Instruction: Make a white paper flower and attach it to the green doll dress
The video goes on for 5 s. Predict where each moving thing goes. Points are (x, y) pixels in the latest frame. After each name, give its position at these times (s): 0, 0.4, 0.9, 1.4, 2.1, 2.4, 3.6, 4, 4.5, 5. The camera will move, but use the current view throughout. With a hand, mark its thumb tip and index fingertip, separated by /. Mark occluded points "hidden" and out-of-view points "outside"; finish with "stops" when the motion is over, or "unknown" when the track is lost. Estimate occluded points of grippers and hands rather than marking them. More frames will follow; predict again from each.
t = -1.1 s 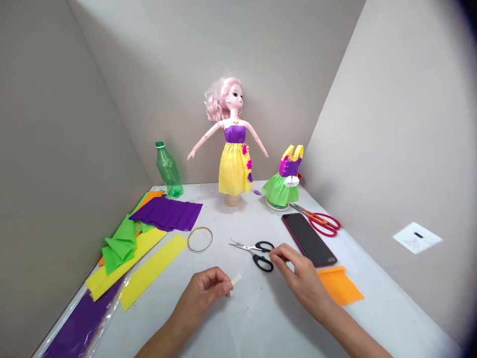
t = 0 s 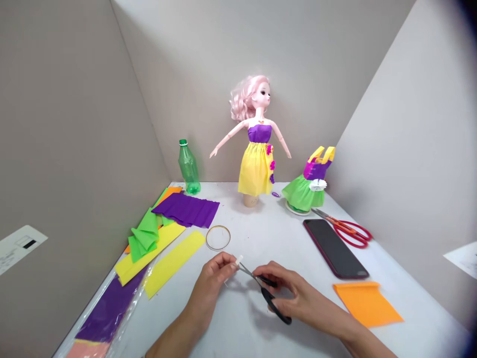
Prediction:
small black-handled scissors: (263, 287) (266, 287) (269, 286) (269, 271) (261, 279) (260, 277) (268, 277) (268, 283) (261, 287) (256, 291)
small white paper piece: (237, 263) (241, 264) (237, 275) (246, 285) (247, 288) (253, 285) (252, 281) (253, 288) (237, 262) (241, 265)
left hand: (237, 263)/(235, 267) (240, 267)/(237, 271) (243, 270)/(240, 275) (251, 275)/(248, 280) (251, 273)/(252, 278) (255, 275)/(255, 281) (250, 277)/(249, 279) (261, 288)/(254, 292) (233, 256)/(233, 256) (238, 263)/(238, 267)
right hand: (277, 306)/(254, 278) (263, 298)/(250, 280) (265, 294)/(251, 279) (259, 282)/(258, 263) (253, 291)/(252, 271) (253, 290)/(253, 265) (262, 290)/(257, 264) (260, 292)/(256, 270) (253, 311)/(250, 275) (246, 309)/(247, 293)

